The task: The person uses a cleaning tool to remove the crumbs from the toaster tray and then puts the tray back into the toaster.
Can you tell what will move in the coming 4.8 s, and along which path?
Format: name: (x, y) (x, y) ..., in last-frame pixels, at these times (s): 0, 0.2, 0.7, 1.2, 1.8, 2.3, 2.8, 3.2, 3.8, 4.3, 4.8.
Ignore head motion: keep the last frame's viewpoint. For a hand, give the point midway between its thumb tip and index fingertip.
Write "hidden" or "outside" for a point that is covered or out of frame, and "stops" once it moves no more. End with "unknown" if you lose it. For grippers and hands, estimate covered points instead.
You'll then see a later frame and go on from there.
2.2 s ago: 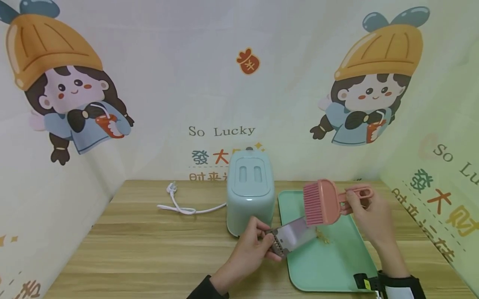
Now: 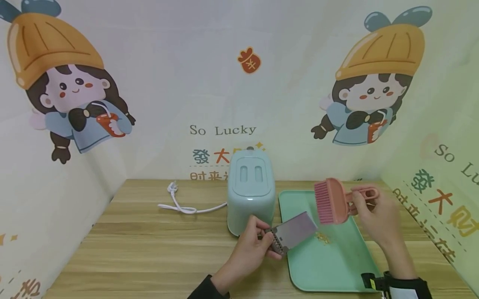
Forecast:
pink cleaning brush: (338, 201) (330, 204) (335, 200) (337, 222) (341, 227) (343, 229) (342, 229) (335, 223) (339, 217) (344, 224) (345, 224)
right hand: (338, 189) (333, 190) (341, 187) (338, 195) stops

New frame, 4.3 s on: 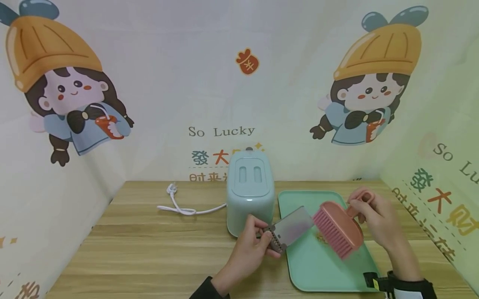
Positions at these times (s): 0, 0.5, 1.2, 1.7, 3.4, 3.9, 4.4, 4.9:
pink cleaning brush: (343, 224) (344, 224) (346, 224) (351, 229) (381, 203) (380, 216) (377, 223) (379, 225)
right hand: (337, 198) (336, 197) (340, 197) (343, 198) (374, 207) (369, 218) (369, 230) (360, 223)

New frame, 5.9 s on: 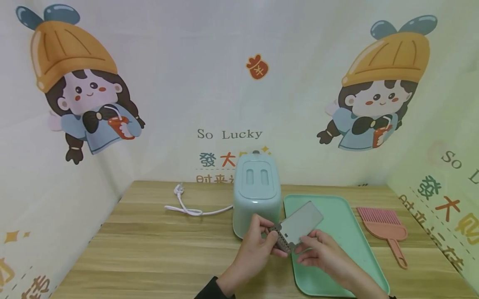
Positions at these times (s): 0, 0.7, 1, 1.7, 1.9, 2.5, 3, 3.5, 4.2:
metal toaster crumb tray: (299, 225) (306, 225) (304, 234) (275, 267) (267, 273) (258, 272) (258, 266) (257, 263) (256, 259)
left hand: (267, 222) (260, 213) (237, 178) (239, 168) stops
right hand: (291, 231) (299, 229) (300, 238) (277, 271) (271, 276) (261, 273) (260, 265) (258, 258) (258, 248)

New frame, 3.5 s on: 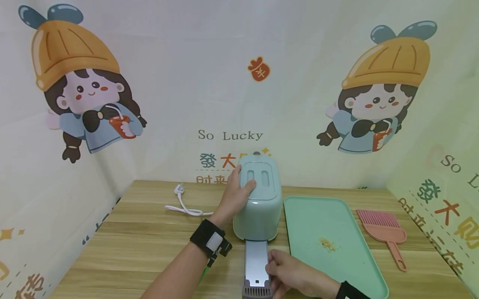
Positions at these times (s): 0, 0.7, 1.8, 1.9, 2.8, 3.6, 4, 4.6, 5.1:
metal toaster crumb tray: (257, 265) (256, 261) (254, 256) (255, 256) (256, 252) (256, 249) stops
right hand: (258, 260) (257, 249) (261, 239) (262, 239) (264, 232) (266, 231) (267, 227) (270, 216) (267, 219)

